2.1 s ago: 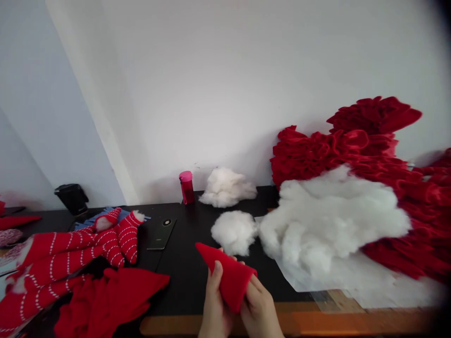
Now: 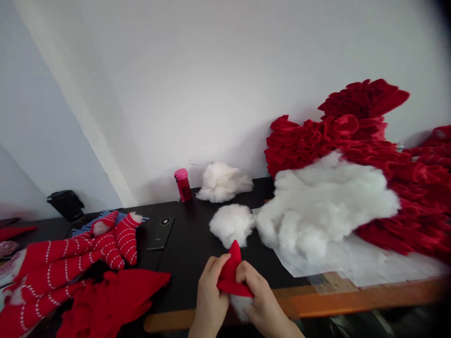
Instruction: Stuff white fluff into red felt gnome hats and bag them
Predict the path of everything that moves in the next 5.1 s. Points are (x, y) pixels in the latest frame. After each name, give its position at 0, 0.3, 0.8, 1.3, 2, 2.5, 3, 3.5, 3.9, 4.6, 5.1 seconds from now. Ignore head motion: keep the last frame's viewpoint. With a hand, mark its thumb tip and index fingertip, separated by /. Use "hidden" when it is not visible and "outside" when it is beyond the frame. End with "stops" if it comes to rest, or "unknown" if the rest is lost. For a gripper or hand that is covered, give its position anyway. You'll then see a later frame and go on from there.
red felt gnome hat: (233, 272) (225, 267) (238, 265) (224, 267) (223, 273) (228, 277) (221, 269) (208, 271) (181, 271) (222, 247) (219, 242)
left hand: (228, 279)/(233, 257) (222, 268)/(221, 258) (229, 283)/(228, 270) (210, 252)/(228, 252) (203, 261)/(227, 262) (215, 258)/(221, 260) (211, 256)/(214, 252) (198, 260)/(219, 259) (170, 258)/(178, 250) (219, 229)/(228, 233) (211, 226)/(221, 226)
right hand: (248, 300)/(243, 292) (248, 296)/(242, 286) (256, 275)/(252, 265) (249, 288)/(240, 277) (230, 299)/(218, 274) (239, 304)/(222, 284) (235, 296)/(218, 276) (216, 303)/(204, 284) (224, 263)/(212, 257) (226, 234)/(224, 241) (253, 240)/(248, 237)

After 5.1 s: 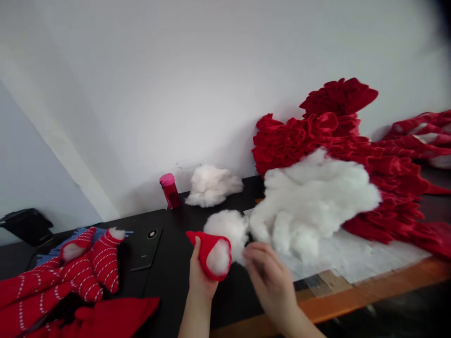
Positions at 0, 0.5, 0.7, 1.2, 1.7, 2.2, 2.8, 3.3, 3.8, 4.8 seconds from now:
red felt gnome hat: (211, 254) (219, 264) (216, 269) (220, 277) (226, 282) (230, 284) (231, 282) (227, 283) (232, 287) (218, 290)
right hand: (248, 252)/(242, 250) (228, 286)/(212, 267) (230, 289)/(213, 273) (227, 305)/(206, 284) (234, 316)/(220, 293) (237, 313)/(215, 288) (254, 304)/(241, 278) (250, 310)/(235, 286) (239, 306)/(220, 282) (245, 311)/(230, 291)

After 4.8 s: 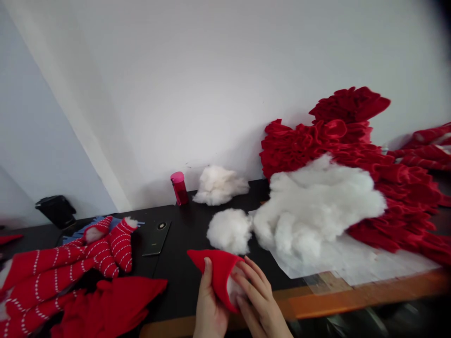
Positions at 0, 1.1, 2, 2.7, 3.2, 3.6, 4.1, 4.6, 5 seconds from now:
red felt gnome hat: (221, 273) (223, 265) (229, 266) (230, 265) (232, 269) (232, 276) (229, 272) (236, 264) (213, 277)
right hand: (244, 294)/(232, 274) (235, 274)/(224, 266) (243, 270)/(235, 256) (242, 279)/(234, 254) (242, 271)/(235, 257) (245, 275)/(235, 262) (238, 266)/(233, 249) (246, 261)/(243, 247) (238, 279)/(238, 265)

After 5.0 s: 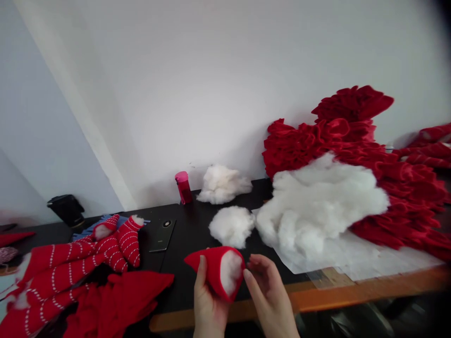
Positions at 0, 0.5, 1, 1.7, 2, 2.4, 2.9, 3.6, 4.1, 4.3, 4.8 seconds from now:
red felt gnome hat: (219, 269) (226, 269) (229, 279) (236, 281) (234, 282) (227, 274) (230, 272) (230, 280) (235, 282) (236, 281) (225, 284)
left hand: (206, 255)/(214, 251) (223, 268)/(213, 248) (227, 276)/(220, 252) (237, 274)/(231, 262) (217, 268)/(222, 256) unknown
right hand: (244, 271)/(243, 259) (246, 276)/(243, 259) (241, 294)/(237, 268) (253, 293)/(242, 276) (252, 301)/(240, 276) (254, 291)/(246, 270) (243, 291)/(235, 279) (245, 289)/(236, 276) (245, 297)/(236, 277) (249, 292)/(240, 271) (249, 296)/(243, 282)

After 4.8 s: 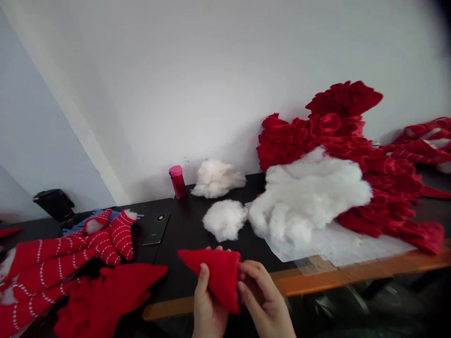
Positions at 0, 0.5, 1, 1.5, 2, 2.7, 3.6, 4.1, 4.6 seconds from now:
red felt gnome hat: (217, 273) (214, 271) (212, 268) (214, 268) (200, 267) (289, 297) outside hidden hidden
left hand: (201, 258)/(210, 249) (198, 258)/(209, 249) (193, 258)/(201, 246) (202, 259)/(196, 247) (178, 259)/(188, 248) (265, 284)/(260, 270) unknown
right hand: (240, 284)/(234, 271) (236, 292)/(233, 267) (233, 269)/(228, 268) (244, 262)/(241, 250) (238, 263)/(233, 258) (325, 323)/(321, 328) outside unknown

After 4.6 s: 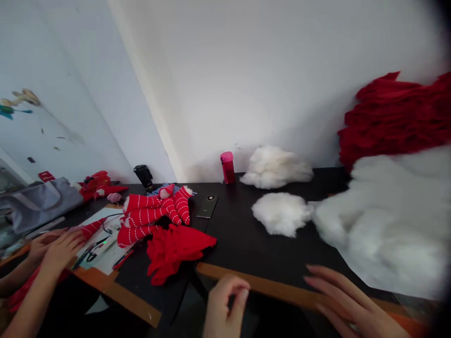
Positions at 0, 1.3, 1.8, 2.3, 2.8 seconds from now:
small tuft of white fluff: hidden (296, 229) (311, 233) (274, 256) (247, 253)
left hand: (246, 286)/(251, 288) (288, 225)/(289, 226) (282, 235)/(278, 216) (269, 254)/(275, 253) (237, 240)/(241, 240)
right hand: (320, 300)/(310, 277) (290, 231)/(288, 220) (316, 228)/(308, 227) (275, 251)/(272, 252) (247, 247)/(244, 250)

